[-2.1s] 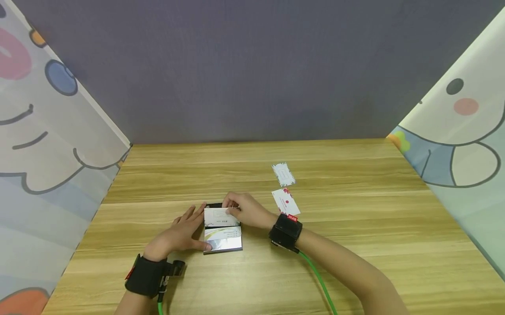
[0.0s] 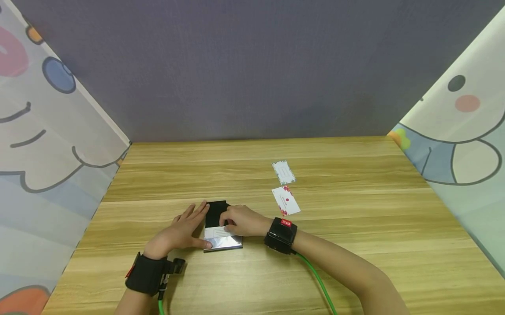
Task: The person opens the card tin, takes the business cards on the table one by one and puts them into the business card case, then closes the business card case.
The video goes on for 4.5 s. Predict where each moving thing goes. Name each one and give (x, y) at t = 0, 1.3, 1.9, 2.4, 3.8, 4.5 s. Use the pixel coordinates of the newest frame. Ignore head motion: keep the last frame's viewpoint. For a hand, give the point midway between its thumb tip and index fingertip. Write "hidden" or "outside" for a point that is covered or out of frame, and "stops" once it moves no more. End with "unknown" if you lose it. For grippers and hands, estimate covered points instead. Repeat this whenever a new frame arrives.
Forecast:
white business card with red flowers: (286, 200) (283, 199) (281, 199) (279, 200) (259, 202) (229, 210)
right hand: (220, 233) (282, 198) (282, 202) (282, 204) (261, 196) (231, 205)

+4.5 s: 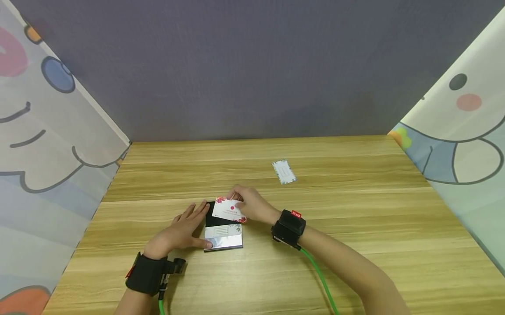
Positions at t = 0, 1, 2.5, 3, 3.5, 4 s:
white business card with red flowers: (229, 210) (224, 222) (221, 233) stops
right hand: (231, 205) (220, 216) (219, 234) (228, 216) (261, 185) (283, 176)

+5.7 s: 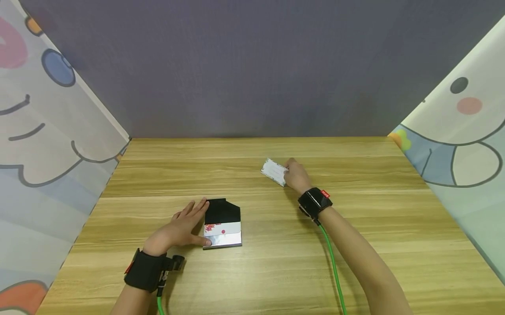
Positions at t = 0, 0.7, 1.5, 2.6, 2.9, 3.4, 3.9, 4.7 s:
white business card with green leafy border: (275, 172) (242, 191) (222, 218) (222, 229) stops
right hand: (286, 170) (252, 189) (230, 214) (226, 229) (226, 230) (228, 216) (229, 220) (229, 222)

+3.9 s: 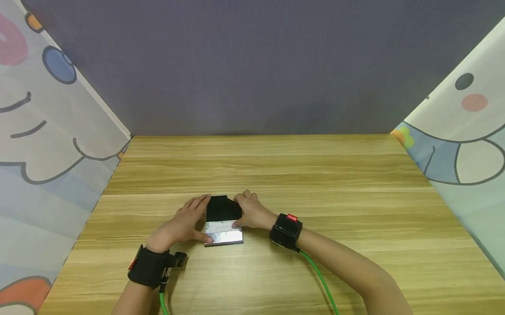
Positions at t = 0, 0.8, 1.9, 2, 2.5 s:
black and silver business card case: (224, 225) (225, 233) (225, 238) (225, 237) (236, 224)
left hand: (208, 221) (214, 221) (213, 245) (214, 244) (227, 229)
right hand: (230, 217) (230, 220) (229, 246) (229, 244) (241, 230)

